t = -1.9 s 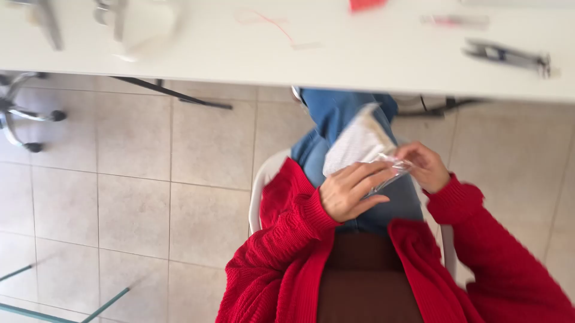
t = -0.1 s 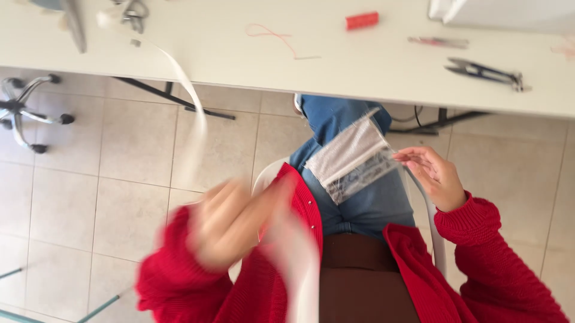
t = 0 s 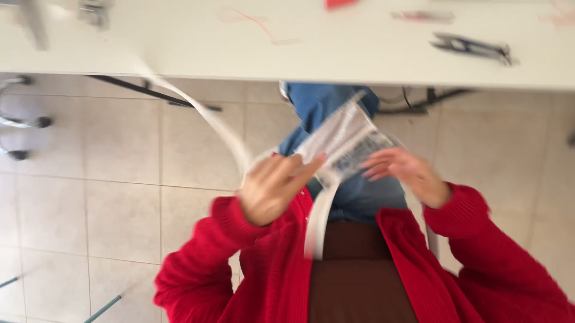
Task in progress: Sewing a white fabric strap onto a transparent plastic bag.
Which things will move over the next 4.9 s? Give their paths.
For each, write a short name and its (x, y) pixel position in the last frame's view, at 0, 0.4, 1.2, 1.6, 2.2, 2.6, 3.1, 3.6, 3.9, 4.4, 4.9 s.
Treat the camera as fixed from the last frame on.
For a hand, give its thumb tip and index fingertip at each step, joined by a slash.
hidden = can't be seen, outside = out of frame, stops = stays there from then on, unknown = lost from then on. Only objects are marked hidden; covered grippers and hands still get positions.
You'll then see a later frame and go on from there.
clear plastic zipper pouch with fabric panel: (346, 144) (356, 133) (342, 148) (341, 151) (346, 147) (348, 145) (349, 143) (352, 139) (351, 139) (349, 141) (357, 139)
long white fabric strap from roll: (229, 139) (285, 165) (304, 147) (311, 138) (329, 128) (338, 129) (345, 124) (355, 119) (355, 112) (352, 116) (379, 116)
left hand: (299, 177)/(321, 167) (360, 201)/(375, 187) (353, 108)/(353, 99) (359, 115)/(352, 97) (361, 108)/(351, 96) (340, 117)/(315, 120) (344, 107)/(337, 106) (353, 101)/(352, 96) (353, 97)/(350, 95) (354, 95)/(348, 93) (370, 110)/(372, 104)
right hand: (391, 167)/(375, 153) (398, 145)/(376, 147) (368, 132)/(366, 127) (363, 115)/(364, 116) (368, 115)/(371, 112) (388, 134)/(390, 125) (388, 139)/(387, 126) (356, 118)/(365, 101) (357, 120)/(361, 108) (361, 129)/(367, 125) (365, 133)/(372, 131)

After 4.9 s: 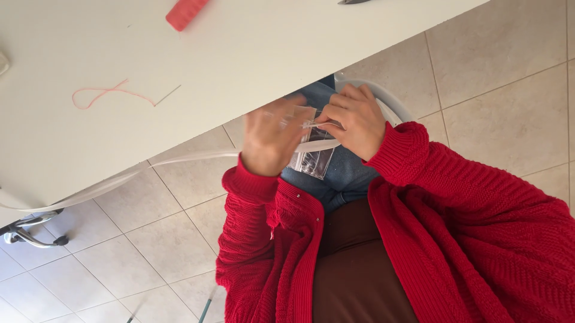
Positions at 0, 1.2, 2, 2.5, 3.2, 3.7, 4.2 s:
clear plastic zipper pouch with fabric panel: (310, 146) (313, 155) (309, 157) (307, 168) (317, 189) (320, 186) (324, 190)
long white fabric strap from roll: (310, 146) (303, 162) (312, 171) (307, 188) (308, 204) stops
left hand: (304, 122)/(303, 112) (306, 134)/(308, 133) (311, 145)/(316, 143) (311, 157)/(315, 155) (305, 177)/(306, 179) (311, 180)/(313, 183) (310, 181)/(309, 181)
right hand: (319, 125)/(324, 122) (333, 132)/(329, 130) (332, 153)/(322, 141) (331, 162)/(312, 143) (344, 174)/(333, 165) stops

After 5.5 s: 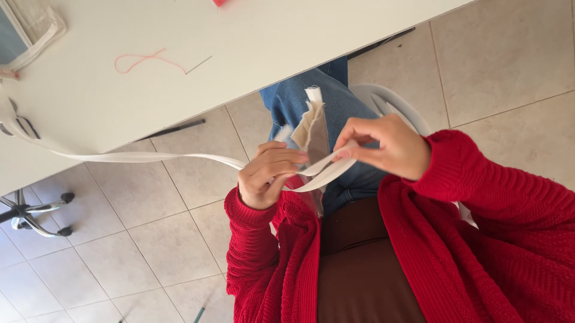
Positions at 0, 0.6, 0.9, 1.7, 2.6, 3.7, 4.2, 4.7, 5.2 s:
clear plastic zipper pouch with fabric panel: (311, 148) (317, 168) (320, 154) (302, 143) stops
long white fabric strap from roll: (305, 187) (296, 190) (297, 179) (223, 145) (194, 187) (171, 196) (144, 202) outside outside
dark blue thread snips: hidden hidden hidden outside outside hidden hidden (361, 24) outside
left hand: (295, 171)/(299, 170) (264, 172)/(266, 170) (270, 158)/(274, 156) (275, 120)/(281, 110) (279, 156)/(275, 158) (276, 177)/(274, 161) (224, 176)/(226, 150) outside unknown
right hand: (339, 154)/(339, 150) (335, 119)/(332, 118) (345, 115)/(342, 114) (321, 119)/(319, 117) (282, 143)/(278, 133) (287, 164)/(295, 172) (294, 160)/(305, 169) (360, 39)/(366, 16) outside

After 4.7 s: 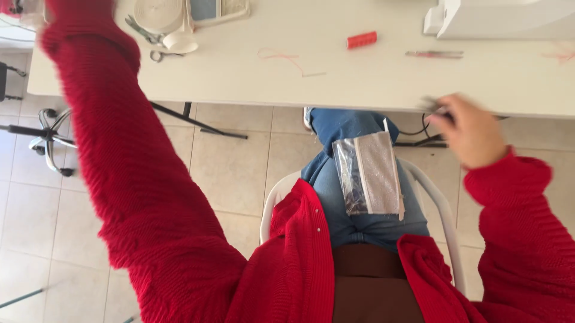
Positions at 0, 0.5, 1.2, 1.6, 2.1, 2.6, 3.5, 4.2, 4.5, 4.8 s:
clear plastic zipper pouch with fabric panel: (368, 174) (368, 174) (368, 174) (372, 172) (370, 176) (364, 172) (374, 190) (370, 183) stops
short white fabric strap: hidden hidden (373, 234) (392, 229) (391, 216) (386, 183) (423, 202) (369, 162) stops
dark blue thread snips: (438, 108) (497, 71) (496, 71) (496, 71) hidden hidden hidden hidden hidden hidden
right hand: (428, 121)/(437, 110) (487, 77)/(504, 54) (383, 213)/(384, 223) (383, 173)/(387, 172) (374, 192)/(378, 199) (382, 192)/(382, 188) (411, 184)/(412, 169) (371, 154)/(370, 153) (376, 153)/(375, 152) (377, 153)/(375, 153)

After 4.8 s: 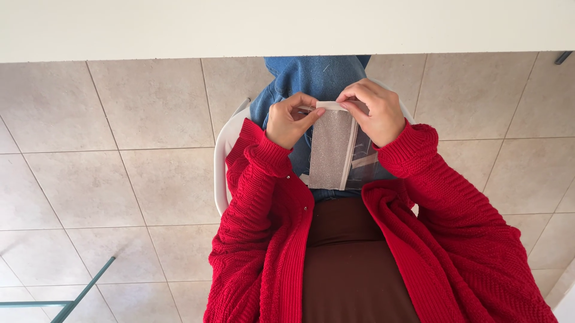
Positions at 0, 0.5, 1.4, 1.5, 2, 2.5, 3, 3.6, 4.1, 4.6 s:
short white fabric strap: (334, 106) (336, 104) (333, 112) (333, 111) (335, 113) (334, 114) (350, 108) (346, 113) (362, 116) (362, 115)
left hand: (322, 110)/(319, 105) (325, 111)/(316, 107) (326, 112)/(329, 107) (326, 111)/(326, 110) (322, 113)/(322, 114) (323, 113)/(324, 109) (329, 110)/(332, 108) (330, 113)/(333, 110) (342, 115)/(342, 115) (343, 117)/(341, 118)
right hand: (343, 99)/(340, 100) (328, 105)/(329, 102) (332, 112)/(334, 111) (331, 112)/(334, 111) (333, 113)/(333, 111) (336, 114)/(340, 114) (343, 112)/(344, 102) (351, 116)/(357, 113) (364, 115)/(361, 110) (367, 111)/(365, 114)

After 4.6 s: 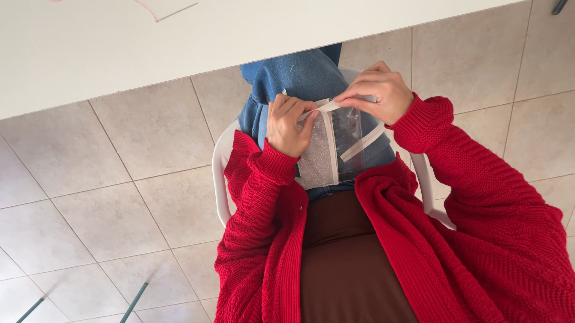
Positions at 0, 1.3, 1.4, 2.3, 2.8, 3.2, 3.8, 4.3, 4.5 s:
clear plastic zipper pouch with fabric panel: (331, 146) (329, 153) (329, 154) (325, 135) (340, 119) (343, 111) (324, 93) (350, 84) (355, 90)
short white fabric strap: (336, 105) (341, 121) (342, 121) (416, 109) (347, 84) (364, 44) (357, 93) (368, 97) (367, 110)
left hand: (318, 111)/(316, 112) (331, 121)/(331, 123) (328, 122)/(328, 124) (267, 119)/(270, 115) (324, 134)/(326, 130) (334, 155)/(324, 149) (327, 150)/(320, 156) (326, 151)/(326, 154) (327, 151)/(327, 153)
right hand: (340, 100)/(339, 103) (344, 120)/(341, 122) (346, 123)/(340, 122) (432, 74)/(426, 77) (319, 147)/(329, 130) (330, 119)/(343, 108) (332, 134)/(336, 130) (331, 144)/(331, 138) (333, 142)/(333, 142)

